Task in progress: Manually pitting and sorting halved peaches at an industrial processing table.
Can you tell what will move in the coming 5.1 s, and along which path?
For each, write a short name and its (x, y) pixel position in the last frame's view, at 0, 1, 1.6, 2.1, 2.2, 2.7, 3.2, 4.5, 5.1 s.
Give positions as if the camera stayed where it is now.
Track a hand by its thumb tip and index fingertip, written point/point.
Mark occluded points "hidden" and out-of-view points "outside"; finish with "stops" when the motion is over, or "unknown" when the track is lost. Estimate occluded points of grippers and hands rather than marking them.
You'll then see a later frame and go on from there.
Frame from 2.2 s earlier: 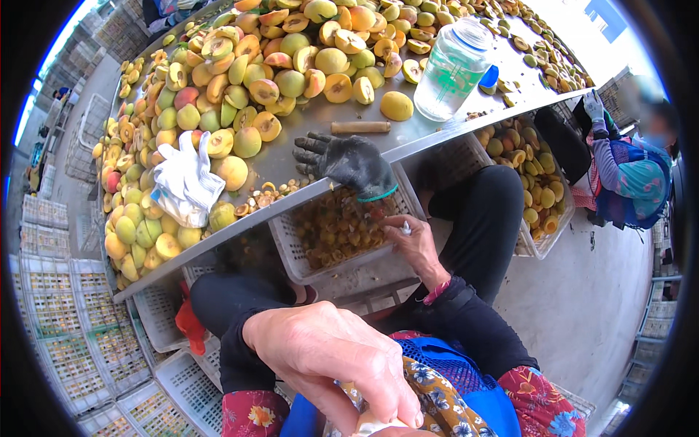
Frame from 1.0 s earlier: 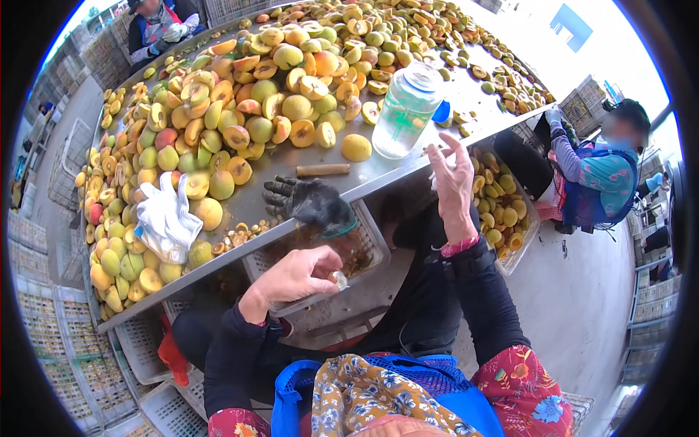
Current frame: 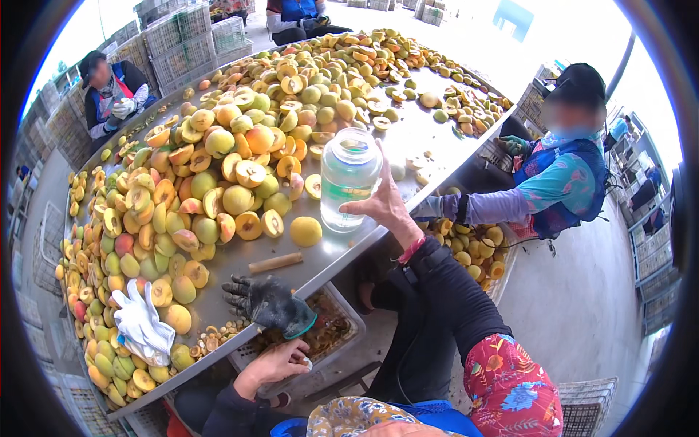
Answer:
clear water bottle with tethered blue lid: (348, 181) (345, 183) (346, 183) (334, 185) (329, 199) (318, 270) (332, 272) (365, 267) (363, 232)
left hand: (309, 370)/(305, 348) (311, 369)/(308, 348) (306, 361)/(301, 346) (297, 358)/(288, 349) (296, 359)/(287, 348) (296, 359)/(290, 341) (302, 352)/(297, 326) (299, 351)/(296, 328) (293, 359)/(286, 347)
right hand: (340, 211)/(374, 142) (336, 203)/(360, 130) (337, 191)/(360, 137) (321, 216)/(358, 142) (314, 242)/(362, 154) (325, 313)/(367, 283) (399, 386)/(420, 347) (450, 394)/(492, 404) (367, 265)/(447, 181)

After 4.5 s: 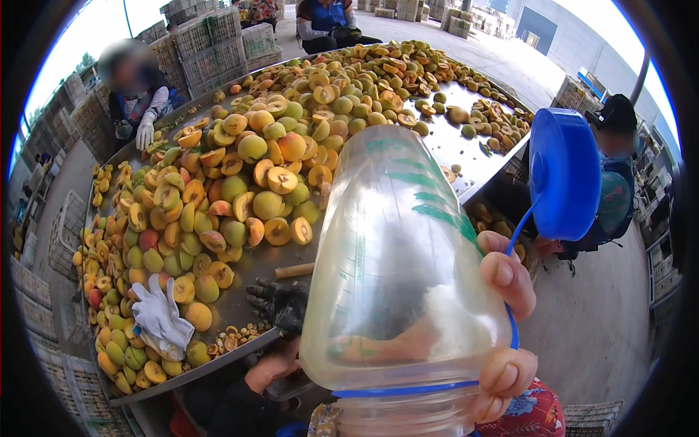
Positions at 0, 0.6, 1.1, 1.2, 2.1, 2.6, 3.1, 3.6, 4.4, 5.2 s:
clear water bottle with tethered blue lid: (399, 279) (400, 246) (389, 184) (384, 189) (376, 194) stops
crumpled white tissue: hidden hidden hidden hidden (479, 178) (380, 228) (371, 407) (360, 318) (352, 282) (342, 334)
black work glove with green cuff: (294, 311) (294, 311) (294, 311) (294, 311) (294, 311) (294, 311) (294, 311) (294, 311) (305, 276) (321, 272)
left hand: (316, 358)/(315, 335) (308, 365)/(303, 352) (307, 368)/(306, 353) (307, 369)/(306, 352) (311, 367)/(302, 355) (312, 369)/(306, 353) (311, 369)/(309, 350) (313, 364)/(311, 348) (318, 355)/(317, 341) (315, 343)/(317, 332)
right hand: (468, 402)/(509, 410) (400, 277)/(479, 200) (375, 192)/(415, 141) (371, 194)/(409, 145) (463, 166)/(470, 135) (396, 224)/(359, 191) (380, 407)/(349, 412) (363, 338)/(362, 324) (337, 292)/(330, 277) (327, 342)/(331, 335)

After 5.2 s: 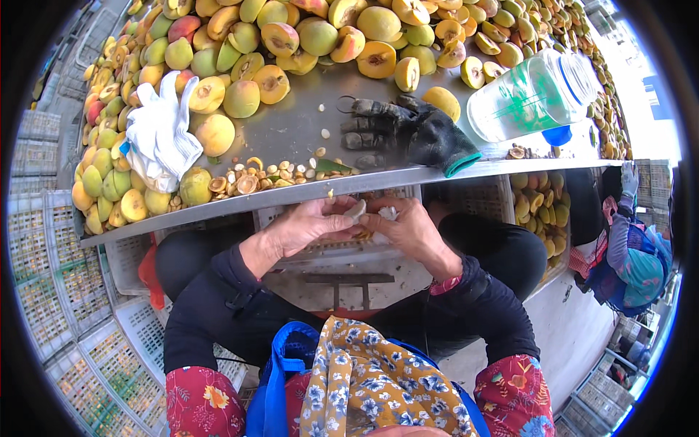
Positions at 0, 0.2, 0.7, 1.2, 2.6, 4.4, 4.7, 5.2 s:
peeled boiled egg: (355, 211) (359, 209) (363, 211) (369, 268) hidden hidden hidden hidden
crumpled white tissue: (386, 219) (388, 219) (392, 219) (390, 220) (398, 217) (375, 237) (174, 265) (188, 279)
left hand: (355, 218)/(359, 202) (355, 217)/(362, 210) (351, 216)/(361, 210) (359, 287)/(377, 243) (310, 388)/(328, 368) (366, 236)/(371, 232) (167, 268)/(170, 271) (181, 273)/(175, 265)
right hand: (365, 220)/(370, 213) (365, 219)/(367, 215) (370, 215)/(367, 219) (370, 225)/(371, 222) (377, 220)/(377, 220) (366, 248)/(359, 200) (337, 268)/(317, 227) (221, 296)/(188, 276)

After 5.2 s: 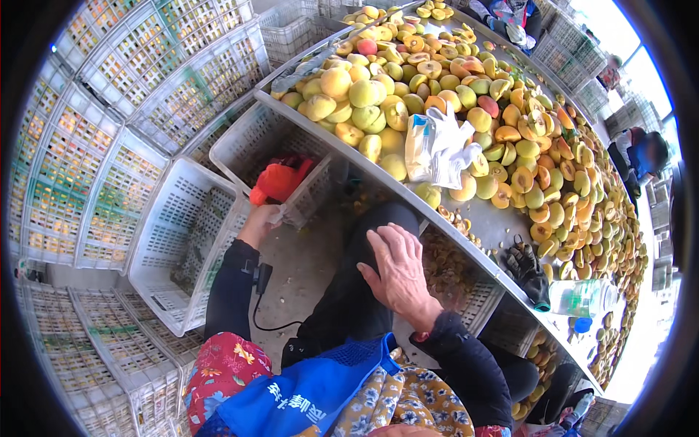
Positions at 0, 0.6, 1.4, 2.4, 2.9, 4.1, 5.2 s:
clear water bottle with tethered blue lid: (581, 298) (581, 298) (580, 288) (607, 308) hidden hidden hidden
crumpled white tissue: (275, 219) (300, 170) (417, 195) hidden hidden hidden hidden
left hand: (278, 209)/(277, 198) (293, 159)/(295, 151) (492, 187)/(490, 184) (415, 186)/(414, 180) (413, 183)/(419, 178) (413, 173)/(411, 166) (414, 172)/(413, 167)
right hand: (366, 267)/(372, 233) (342, 262)/(341, 232) (569, 284)/(601, 306) (589, 301)/(625, 320) unknown

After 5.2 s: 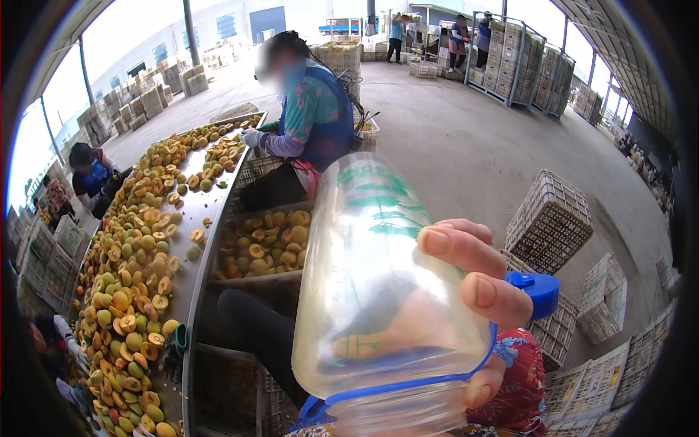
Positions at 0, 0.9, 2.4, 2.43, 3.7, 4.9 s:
clear water bottle with tethered blue lid: (384, 295) (388, 294) (361, 289) (358, 288) (166, 250) (159, 292)
right hand: (409, 388)/(469, 396) (407, 375)/(477, 391) (377, 387)/(425, 392) (365, 383)/(410, 385) (175, 272)/(165, 200) (177, 283)/(168, 240)

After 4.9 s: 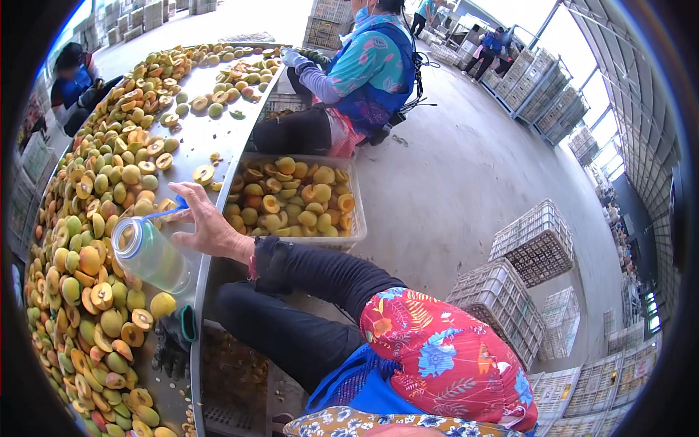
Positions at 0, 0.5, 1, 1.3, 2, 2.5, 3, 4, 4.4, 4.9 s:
clear water bottle with tethered blue lid: (153, 257) (153, 257) (153, 257) (153, 257) (153, 257) (153, 257) (153, 257) (160, 272) (164, 265) (165, 266)
left hand: outside outside outside outside outside outside outside (140, 273)/(117, 258) (140, 270)/(117, 255) (138, 269)/(120, 248)
right hand: (175, 243)/(170, 181) (164, 207)/(183, 198) (161, 173)/(173, 144) (150, 185)/(151, 130) (152, 232)/(112, 229) (145, 250)/(121, 224) (112, 270)/(108, 254) (130, 266)/(119, 273) (133, 264)/(114, 270) (135, 261)/(120, 255)

